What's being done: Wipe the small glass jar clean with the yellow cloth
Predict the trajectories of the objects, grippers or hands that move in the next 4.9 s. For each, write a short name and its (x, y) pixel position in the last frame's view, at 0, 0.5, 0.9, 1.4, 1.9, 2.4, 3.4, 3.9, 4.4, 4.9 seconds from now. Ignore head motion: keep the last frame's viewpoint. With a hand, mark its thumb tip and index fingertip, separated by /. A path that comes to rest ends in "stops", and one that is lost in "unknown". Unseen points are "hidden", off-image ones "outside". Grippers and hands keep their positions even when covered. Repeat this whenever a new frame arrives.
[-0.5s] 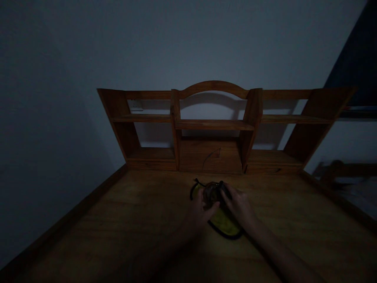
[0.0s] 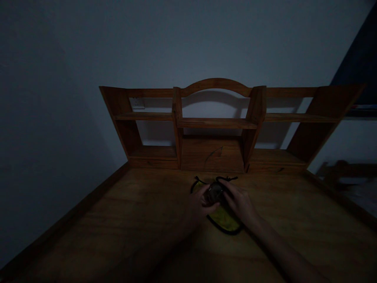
yellow cloth with dark trim: (220, 211) (217, 218) (217, 219) (218, 220) (219, 218) (218, 218) (219, 219) (218, 217) (214, 214) (214, 215)
left hand: (218, 204)/(210, 186) (216, 196)/(209, 182) (217, 199)/(210, 183) (215, 202)/(213, 189) (220, 200)/(216, 192) (217, 201)/(215, 200) unknown
right hand: (226, 193)/(219, 181) (225, 190)/(222, 187) (223, 190)/(220, 186) (221, 195)/(215, 184) (224, 190)/(221, 183) (222, 193)/(218, 184) (219, 205)/(209, 197) (222, 190)/(218, 184) (227, 195)/(223, 182) (227, 193)/(226, 186)

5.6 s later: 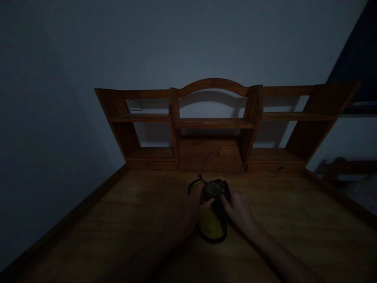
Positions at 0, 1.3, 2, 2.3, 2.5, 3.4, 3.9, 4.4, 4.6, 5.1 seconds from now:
small glass jar: (213, 191) (207, 192) (207, 196) (208, 198) (209, 202) (211, 190) (211, 194) (211, 196) (210, 196) (208, 199)
left hand: (212, 199)/(208, 187) (207, 192)/(206, 187) (212, 197)/(210, 195) (214, 200)/(210, 202) (215, 203)/(210, 203) (215, 199)/(208, 183) (215, 200)/(210, 184) (215, 201)/(210, 186) (214, 200)/(210, 186) (212, 197)/(211, 189)
right hand: (223, 194)/(221, 185) (224, 196)/(220, 185) (223, 198)/(218, 187) (222, 200)/(216, 191) (222, 203)/(211, 192) (222, 193)/(221, 179) (224, 194)/(221, 187) (224, 196)/(218, 182) (225, 197)/(217, 184) (225, 200)/(216, 187)

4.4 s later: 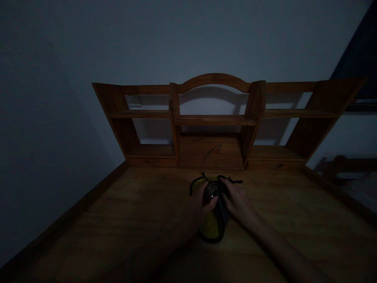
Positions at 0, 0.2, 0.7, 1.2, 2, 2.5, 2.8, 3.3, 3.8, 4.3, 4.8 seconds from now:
left hand: (215, 198)/(210, 183) (215, 197)/(211, 183) (212, 194)/(211, 186) (213, 195)/(211, 184) (213, 197)/(210, 182) (219, 198)/(213, 187) (218, 201)/(213, 191) (220, 203)/(214, 191) (213, 196)/(210, 185) (212, 194)/(211, 194) (217, 200)/(213, 192)

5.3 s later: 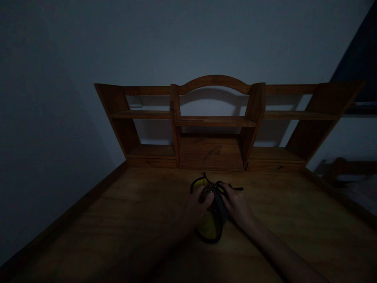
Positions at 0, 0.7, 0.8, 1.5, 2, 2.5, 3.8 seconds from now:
left hand: (210, 194)/(210, 190) (215, 202)/(213, 193) (215, 203)/(214, 195) (221, 203)/(216, 193) (216, 199)/(214, 197) (212, 193)/(211, 202) (214, 197)/(210, 205)

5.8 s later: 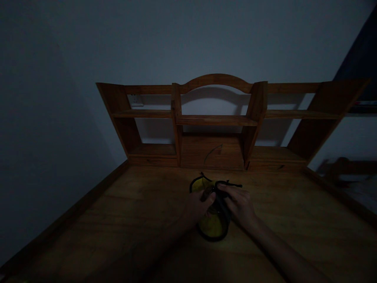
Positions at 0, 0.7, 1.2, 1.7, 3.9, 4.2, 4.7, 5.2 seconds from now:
small glass jar: (209, 195) (209, 197) (211, 204) (208, 201) (206, 195) (206, 196) (205, 193) (203, 188)
left hand: (214, 193)/(211, 201) (216, 197)/(211, 204) (219, 206)/(211, 209) (216, 201)/(212, 203) (208, 188)/(210, 197) (209, 189)/(211, 200) (203, 184)/(207, 190) (203, 181)/(207, 184)
right hand: (227, 195)/(219, 188) (223, 196)/(214, 188) (222, 201)/(209, 194) (223, 199)/(216, 189) (220, 184)/(216, 184) (221, 184)/(218, 187) (217, 188)/(215, 186) (216, 189)/(214, 182)

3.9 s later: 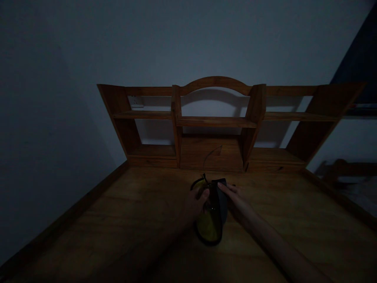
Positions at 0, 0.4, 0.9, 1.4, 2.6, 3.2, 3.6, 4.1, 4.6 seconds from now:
small glass jar: (205, 197) (205, 197) (204, 194) (202, 189) (209, 196) (207, 188) (209, 197) stops
left hand: (208, 189)/(209, 198) (209, 190)/(210, 201) (203, 185)/(206, 191) (202, 182)/(206, 185) (215, 196)/(210, 188) (212, 192)/(207, 184) (219, 202)/(212, 192) (218, 199)/(213, 193) (216, 198)/(211, 195)
right hand: (220, 185)/(215, 186) (221, 185)/(217, 188) (217, 190)/(214, 187) (215, 190)/(213, 183) (224, 194)/(214, 184) (220, 191)/(216, 186) (224, 197)/(212, 186) (222, 193)/(214, 184) (222, 194)/(217, 188)

